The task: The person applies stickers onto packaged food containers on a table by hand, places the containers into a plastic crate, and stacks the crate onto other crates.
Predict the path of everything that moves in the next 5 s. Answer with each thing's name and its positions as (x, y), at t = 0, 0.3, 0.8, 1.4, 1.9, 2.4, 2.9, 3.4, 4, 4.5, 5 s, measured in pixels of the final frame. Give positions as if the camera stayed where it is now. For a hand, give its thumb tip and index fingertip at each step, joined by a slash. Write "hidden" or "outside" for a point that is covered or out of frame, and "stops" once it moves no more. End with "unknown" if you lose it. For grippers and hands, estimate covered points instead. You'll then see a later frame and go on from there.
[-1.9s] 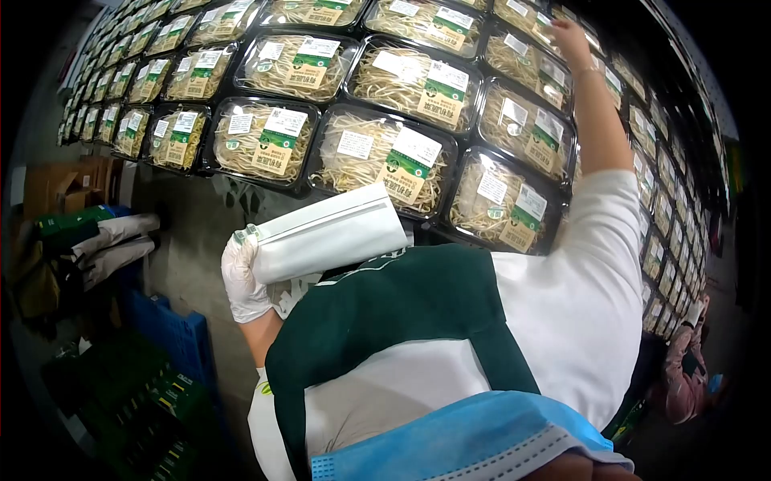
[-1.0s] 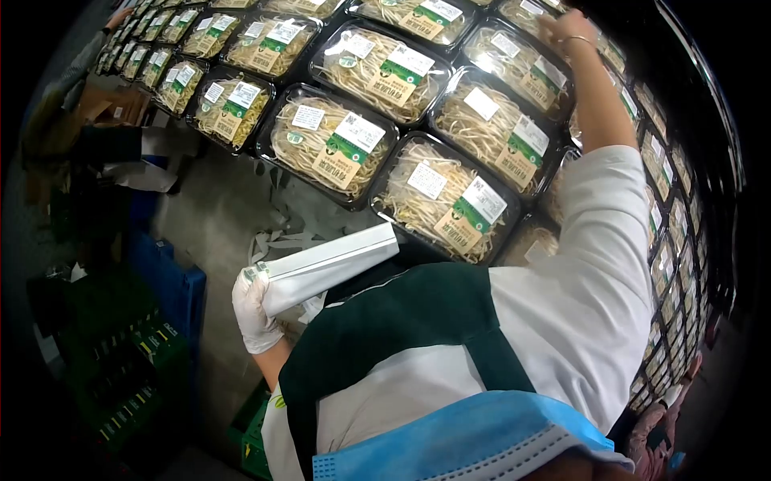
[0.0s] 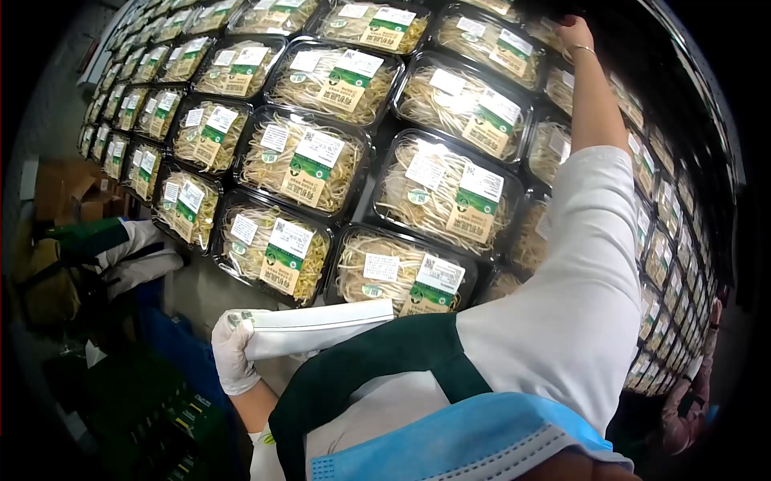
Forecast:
folded white sticker sheet: (319, 328) (316, 316) (328, 358) (278, 317) (299, 311) hidden hidden hidden hidden hidden hidden
left hand: (248, 323)/(252, 317) (244, 303)/(249, 289) (298, 334)/(306, 315) (266, 323)/(273, 312) (277, 307)/(279, 300) (266, 345)/(258, 327) (258, 383)/(256, 375) (238, 360)/(243, 359) (211, 339)/(219, 342) (214, 344)/(221, 345) (217, 346)/(224, 347)
right hand: (556, 22)/(565, 15) (548, 31)/(564, 28) (301, 334)/(298, 334) (574, 166)/(595, 156) (556, 242)/(573, 246) (267, 358)/(260, 348) (213, 314)/(215, 308) (200, 161)/(201, 164) (200, 131)/(209, 126) (215, 125)/(225, 125) (202, 123)/(207, 126)

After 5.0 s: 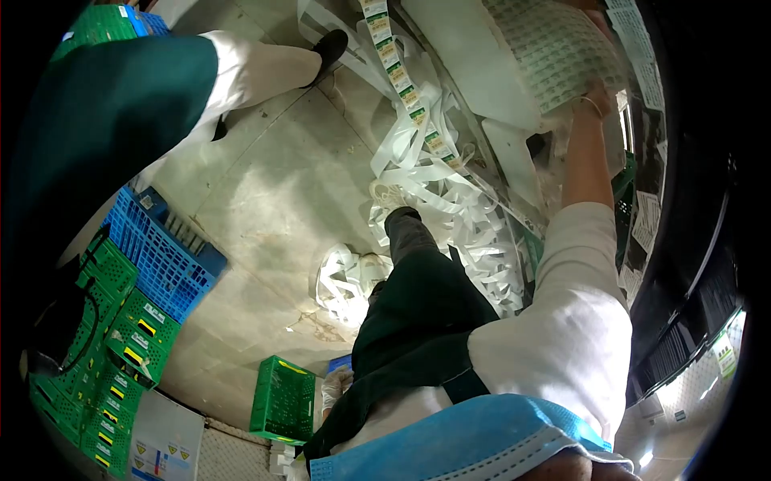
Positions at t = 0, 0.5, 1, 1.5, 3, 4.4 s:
sheet of round green stickers: (557, 54) (552, 117) (429, 424) outside (546, 413) (504, 442)
left hand: (347, 370)/(348, 364) (342, 372)/(345, 364) (380, 462)/(355, 473) outside (566, 429)/(565, 422) (522, 467)/(525, 461)
right hand: (596, 72)/(588, 77) (598, 144)/(589, 137) (457, 459)/(462, 454) outside (611, 409)/(614, 411) (655, 376)/(664, 358)

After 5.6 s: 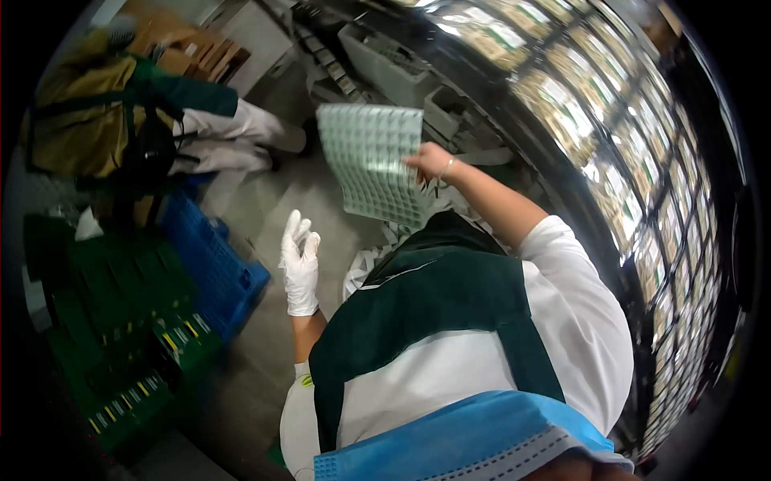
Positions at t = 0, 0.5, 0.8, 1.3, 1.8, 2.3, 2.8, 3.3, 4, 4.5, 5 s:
sheet of round green stickers: (376, 160) (371, 51) hidden hidden hidden hidden hidden hidden hidden hidden hidden
bean sprout container: (597, 171) (597, 171) (597, 171) (597, 171) (597, 171) (616, 239) (664, 234) (659, 224) (427, 469) (401, 453) (407, 448)
bean sprout container: (623, 128) (623, 128) (623, 128) (623, 128) (623, 128) (695, 298) (693, 316) (696, 286) outside outside outside
bean sprout container: (645, 254) (645, 254) (645, 254) (645, 254) (645, 254) (644, 311) (673, 292) (672, 283) (535, 410) (367, 467) (378, 439)
bean sprout container: (663, 206) (663, 206) (663, 206) (663, 206) (663, 206) (696, 335) (694, 331) (695, 319) outside outside outside
left hand: (319, 237)/(301, 214) (360, 267)/(354, 264) (360, 259)/(358, 255) (390, 292)/(386, 273) (533, 343)/(537, 325) (697, 311)/(695, 298) (689, 307)/(689, 298) (689, 282)/(689, 268) outside outside outside
right hand: (403, 162)/(412, 168) (403, 58)/(402, 61) (387, 80)/(386, 82) (498, 235)/(495, 233) (597, 379)/(597, 373) (688, 364)/(687, 368) (689, 355)/(688, 358) (690, 351)/(690, 351) (639, 457)/(645, 444) outside outside

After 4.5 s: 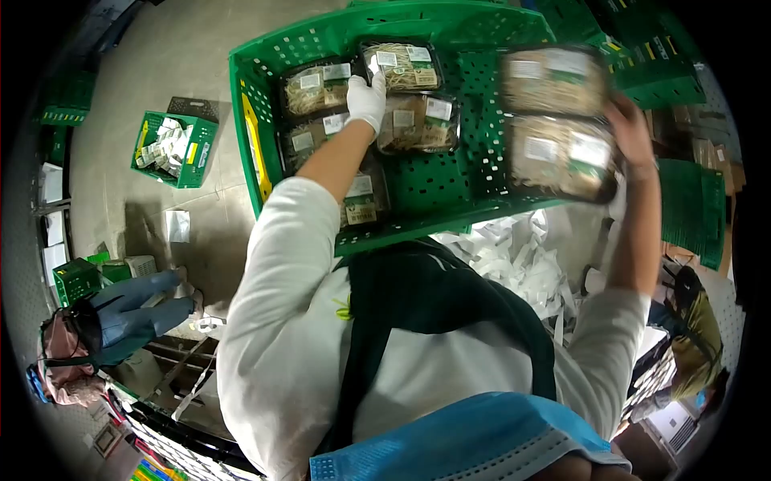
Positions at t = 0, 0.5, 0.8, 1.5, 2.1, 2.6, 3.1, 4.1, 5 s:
bean sprout container: (419, 124) (419, 136) (404, 134) hidden hidden hidden hidden (395, 157) hidden
bean sprout container: (560, 156) (482, 132) (475, 110) hidden hidden hidden hidden (483, 128) (483, 128)
bean sprout container: (554, 82) (476, 67) stops
bean sprout container: outside outside outside outside outside outside (500, 329) (306, 101) (323, 192)
bean sprout container: outside outside outside outside outside outside hidden hidden (322, 172)
bean sprout container: hidden hidden hidden outside outside outside (522, 465) (416, 90) (409, 144)
bean sprout container: hidden hidden hidden outside outside outside (561, 466) hidden hidden
left hand: (387, 74)/(369, 71) (423, 152)/(429, 104) (429, 112)/(428, 73) (539, 432)/(540, 432) outside (582, 458)/(579, 456) (514, 368)/(479, 373) (261, 108)/(259, 117) (363, 213)/(377, 177)
right hand: (603, 105)/(602, 103) (504, 140)/(498, 99) (497, 120)/(497, 99) outside outside outside outside (479, 114)/(476, 118) (525, 285)/(528, 277)

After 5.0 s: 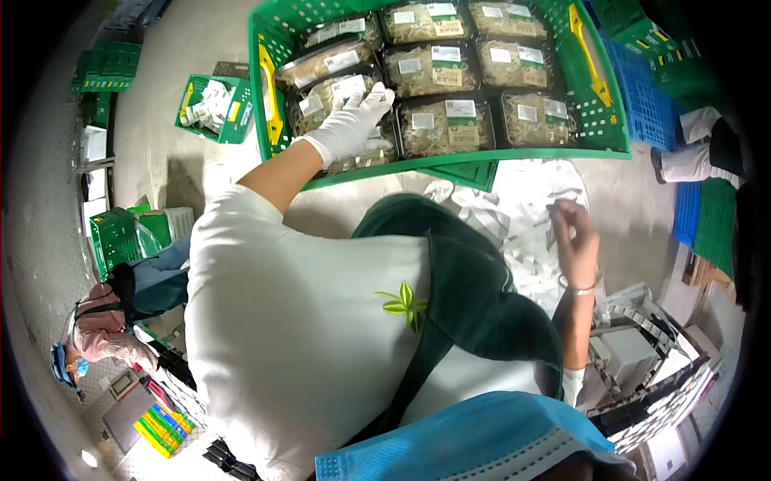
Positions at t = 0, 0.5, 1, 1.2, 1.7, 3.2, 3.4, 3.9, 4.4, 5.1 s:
bean sprout container: (323, 63) (340, 28) hidden hidden hidden hidden hidden hidden hidden hidden
bean sprout container: hidden hidden hidden hidden outside (379, 82) (311, 105) (471, 49) hidden hidden
bean sprout container: hidden hidden hidden hidden outside (104, 412) (101, 115) outside hidden hidden
bean sprout container: hidden hidden hidden hidden (438, 473) (631, 262) (523, 75) hidden hidden hidden
bean sprout container: hidden hidden hidden hidden outside (676, 186) (493, 3) hidden hidden hidden
left hand: (375, 124)/(389, 86) (333, 24)/(330, 5) (476, 80)/(486, 66) (619, 248)/(630, 238) outside (253, 57)/(224, 112) (180, 89)/(183, 113) outside (541, 63)/(555, 38) outside
right hand: (559, 215)/(562, 205) (573, 250)/(576, 243) (573, 342)/(581, 340) (517, 462)/(520, 466) outside (708, 263)/(706, 245) (550, 1)/(554, 11) (528, 128)/(527, 106) (603, 306)/(605, 304) outside

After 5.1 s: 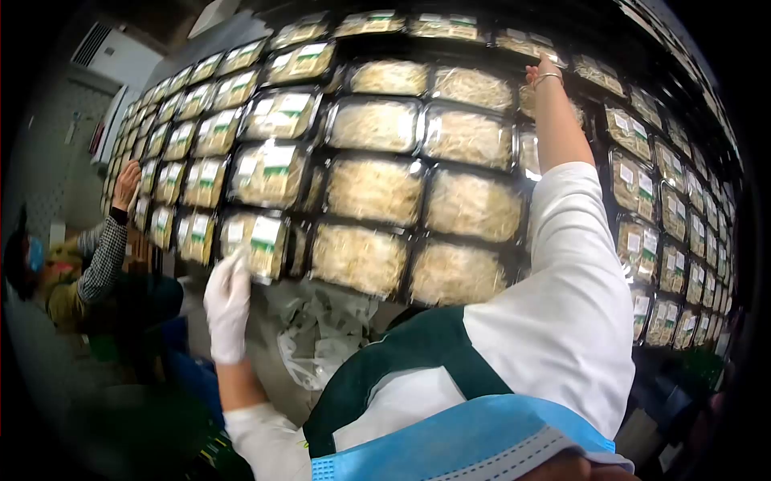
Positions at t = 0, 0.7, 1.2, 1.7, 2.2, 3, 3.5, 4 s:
bean sprout container: (528, 46) (520, 156) (475, 181) (475, 181) (516, 219) (503, 220) (476, 199) (476, 217)
bean sprout container: (446, 26) (457, 34) (383, 100) (396, 101) (453, 134) (455, 121) (482, 120) (461, 137)
bean sprout container: (599, 75) (599, 75) (598, 76) (562, 36) (374, 62) (403, 54) (507, 79) (507, 59)
bean sprout container: (370, 23) (370, 23) (370, 23) (370, 23) (370, 23) (444, 26) (492, 35) (483, 31)
left hand: (242, 265)/(243, 250) (436, 31)/(445, 37) (360, 119)/(374, 140) (366, 124)/(370, 131) (449, 170)/(436, 184) (464, 169)/(451, 186) (448, 108)/(398, 102) (434, 143)/(424, 153)
right hand: (539, 49)/(536, 61) (558, 157)/(551, 173) (617, 81)/(627, 93) (603, 40)/(601, 42) (411, 69)/(422, 74) (426, 22)/(427, 19) (536, 56)/(552, 68) (512, 39)/(517, 54)

